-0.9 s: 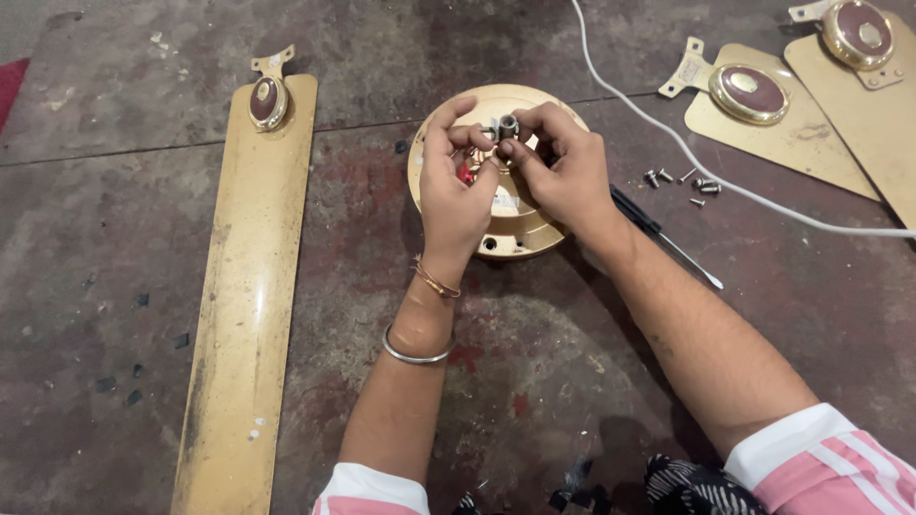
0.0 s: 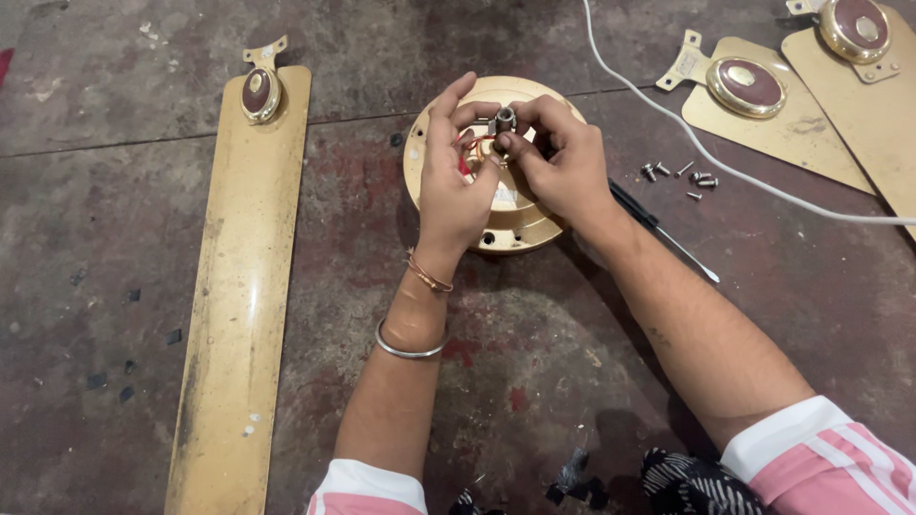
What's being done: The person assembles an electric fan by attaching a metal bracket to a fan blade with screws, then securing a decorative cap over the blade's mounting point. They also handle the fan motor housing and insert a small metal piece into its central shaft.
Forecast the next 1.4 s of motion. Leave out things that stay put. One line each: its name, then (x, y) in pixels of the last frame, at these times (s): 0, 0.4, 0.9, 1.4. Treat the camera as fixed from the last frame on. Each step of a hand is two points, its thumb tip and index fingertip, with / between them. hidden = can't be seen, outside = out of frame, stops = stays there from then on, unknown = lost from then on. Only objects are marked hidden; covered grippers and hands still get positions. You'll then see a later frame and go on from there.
left hand: (490, 155)/(467, 82) (482, 154)/(453, 95) (505, 140)/(439, 88) (500, 131)/(498, 112)

